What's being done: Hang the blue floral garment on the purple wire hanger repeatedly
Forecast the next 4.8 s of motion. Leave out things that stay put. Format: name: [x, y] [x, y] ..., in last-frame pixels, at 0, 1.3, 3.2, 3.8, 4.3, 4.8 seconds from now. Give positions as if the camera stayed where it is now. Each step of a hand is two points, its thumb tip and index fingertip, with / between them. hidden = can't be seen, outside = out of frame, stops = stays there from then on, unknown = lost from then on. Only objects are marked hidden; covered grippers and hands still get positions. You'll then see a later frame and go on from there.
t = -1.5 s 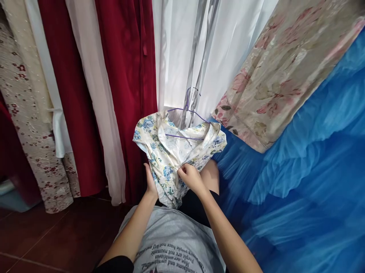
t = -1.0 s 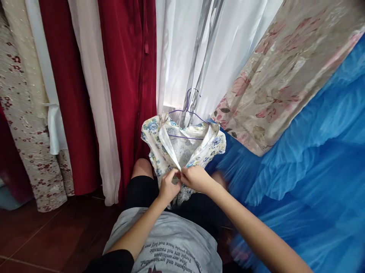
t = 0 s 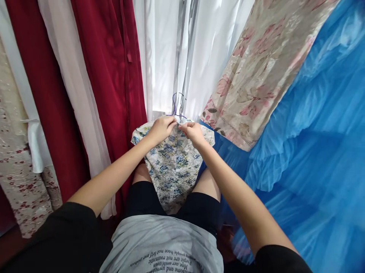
blue floral garment: [174, 163] [193, 187] [174, 160] [175, 157] [124, 181] [178, 153]
purple wire hanger: [177, 115] [177, 115] [177, 115] [173, 104] [129, 123] [196, 103]
left hand: [177, 122]/[178, 124] [185, 190]/[184, 185] [166, 122]/[159, 125] [156, 114]/[152, 117] [150, 94]/[158, 115] [149, 107]/[163, 120]
right hand: [179, 128]/[183, 132] [200, 165]/[198, 164] [194, 115]/[194, 118] [200, 113]/[205, 117] [177, 131]/[176, 126] [220, 121]/[220, 128]

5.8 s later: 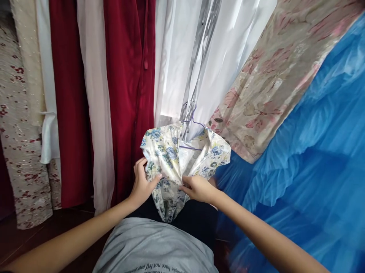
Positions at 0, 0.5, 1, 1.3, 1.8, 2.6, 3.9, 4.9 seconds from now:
blue floral garment: [178, 163] [178, 162] [183, 159] [184, 162] [181, 165] [182, 164] [207, 163] [203, 184]
left hand: [162, 176]/[155, 162] [180, 195]/[179, 196] [182, 187]/[178, 187] [188, 125]/[189, 124] [190, 123]/[189, 126] [193, 125]/[192, 129] [191, 152]/[191, 156] [161, 172]/[166, 174]
right hand: [180, 188]/[185, 189] [186, 174]/[188, 177] [191, 123]/[192, 125] [190, 129]/[194, 127] [189, 130]/[190, 137] [194, 125]/[193, 130] [200, 179]/[198, 183] [222, 161]/[230, 166]

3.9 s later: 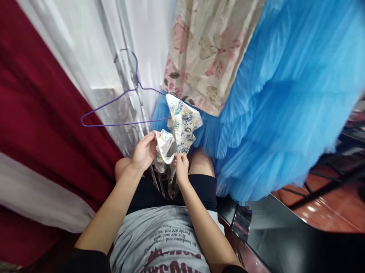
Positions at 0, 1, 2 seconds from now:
blue floral garment: [178, 136] [181, 160] [134, 162]
left hand: [156, 133]/[157, 139] [132, 169]/[139, 167] [98, 109]/[95, 95]
right hand: [177, 154]/[177, 158] [193, 130]/[201, 131] [158, 134]/[156, 133]

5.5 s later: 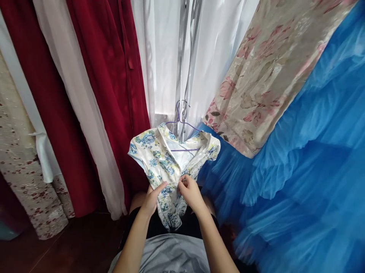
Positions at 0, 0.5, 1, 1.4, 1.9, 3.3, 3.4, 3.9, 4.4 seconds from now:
blue floral garment: [172, 171] [175, 171] [179, 167] [175, 164] [177, 174] [180, 174] [181, 175] [184, 199] [198, 198]
left hand: [164, 180]/[162, 172] [162, 176]/[160, 173] [184, 190]/[185, 191] [183, 192]/[179, 193] [177, 135]/[180, 134] [153, 167]/[153, 162] [155, 168]/[156, 164] [187, 166]/[187, 165] [195, 184]/[198, 184]
right hand: [178, 181]/[180, 182] [185, 184]/[187, 192] [184, 186]/[185, 193] [180, 130]/[181, 136] [181, 137]/[183, 142] [196, 171]/[199, 176] [199, 172]/[202, 176] [187, 163]/[178, 170] [212, 188]/[204, 176]

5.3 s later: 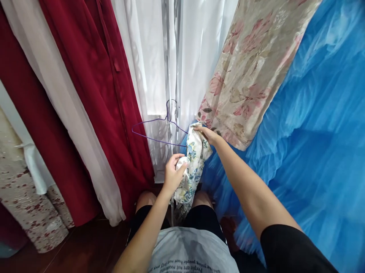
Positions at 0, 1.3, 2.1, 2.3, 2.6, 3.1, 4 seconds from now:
blue floral garment: [193, 163] [172, 160] [177, 161] [167, 190] [125, 201] [181, 158] [177, 166]
purple wire hanger: [167, 127] [167, 127] [158, 113] [145, 136] [150, 144] [200, 116] [177, 127]
left hand: [188, 162]/[184, 155] [135, 133]/[136, 132] [148, 119]/[143, 127] [147, 120]/[150, 133] [172, 114]/[175, 135] [145, 133]/[160, 135] [152, 162]/[151, 158]
right hand: [195, 127]/[195, 129] [191, 131]/[191, 134] [189, 119]/[185, 117] [166, 163]/[153, 140] [183, 144]/[185, 146] [229, 119]/[233, 131] [212, 133]/[210, 138]

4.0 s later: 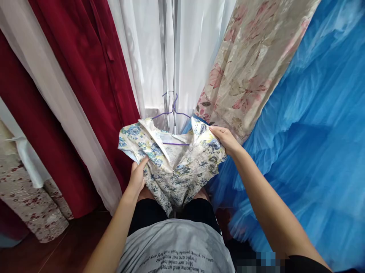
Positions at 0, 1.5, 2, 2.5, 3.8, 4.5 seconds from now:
blue floral garment: [174, 161] [178, 154] [168, 146] [178, 154] [184, 166] [192, 198]
purple wire hanger: [173, 120] [184, 123] stops
left hand: [149, 156]/[147, 152] [173, 181]/[172, 181] [179, 188]/[177, 190] [168, 153]/[168, 146] [161, 166]/[160, 168] [182, 194]/[180, 196]
right hand: [209, 127]/[208, 133] [174, 176]/[173, 183] unknown

